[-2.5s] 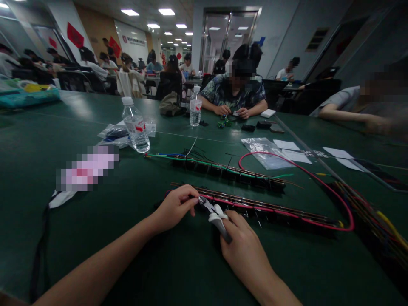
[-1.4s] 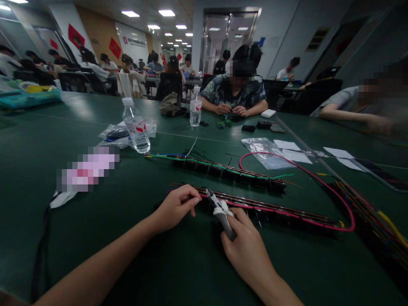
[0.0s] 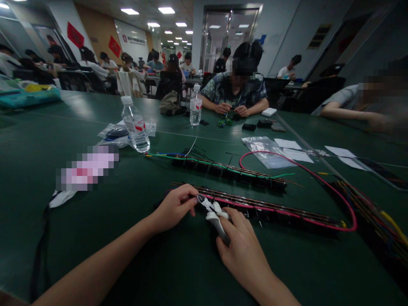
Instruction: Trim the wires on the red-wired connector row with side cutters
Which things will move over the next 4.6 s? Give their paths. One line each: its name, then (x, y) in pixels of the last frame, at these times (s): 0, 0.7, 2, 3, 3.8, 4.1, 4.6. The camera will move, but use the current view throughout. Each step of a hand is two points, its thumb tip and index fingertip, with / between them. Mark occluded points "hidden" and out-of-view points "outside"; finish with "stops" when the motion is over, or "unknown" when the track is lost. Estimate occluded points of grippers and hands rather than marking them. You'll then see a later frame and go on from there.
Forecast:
right hand: (225, 234)/(213, 219) (225, 236)/(213, 219) (225, 235)/(212, 219) (220, 225)/(216, 225) (225, 233)/(214, 221) stops

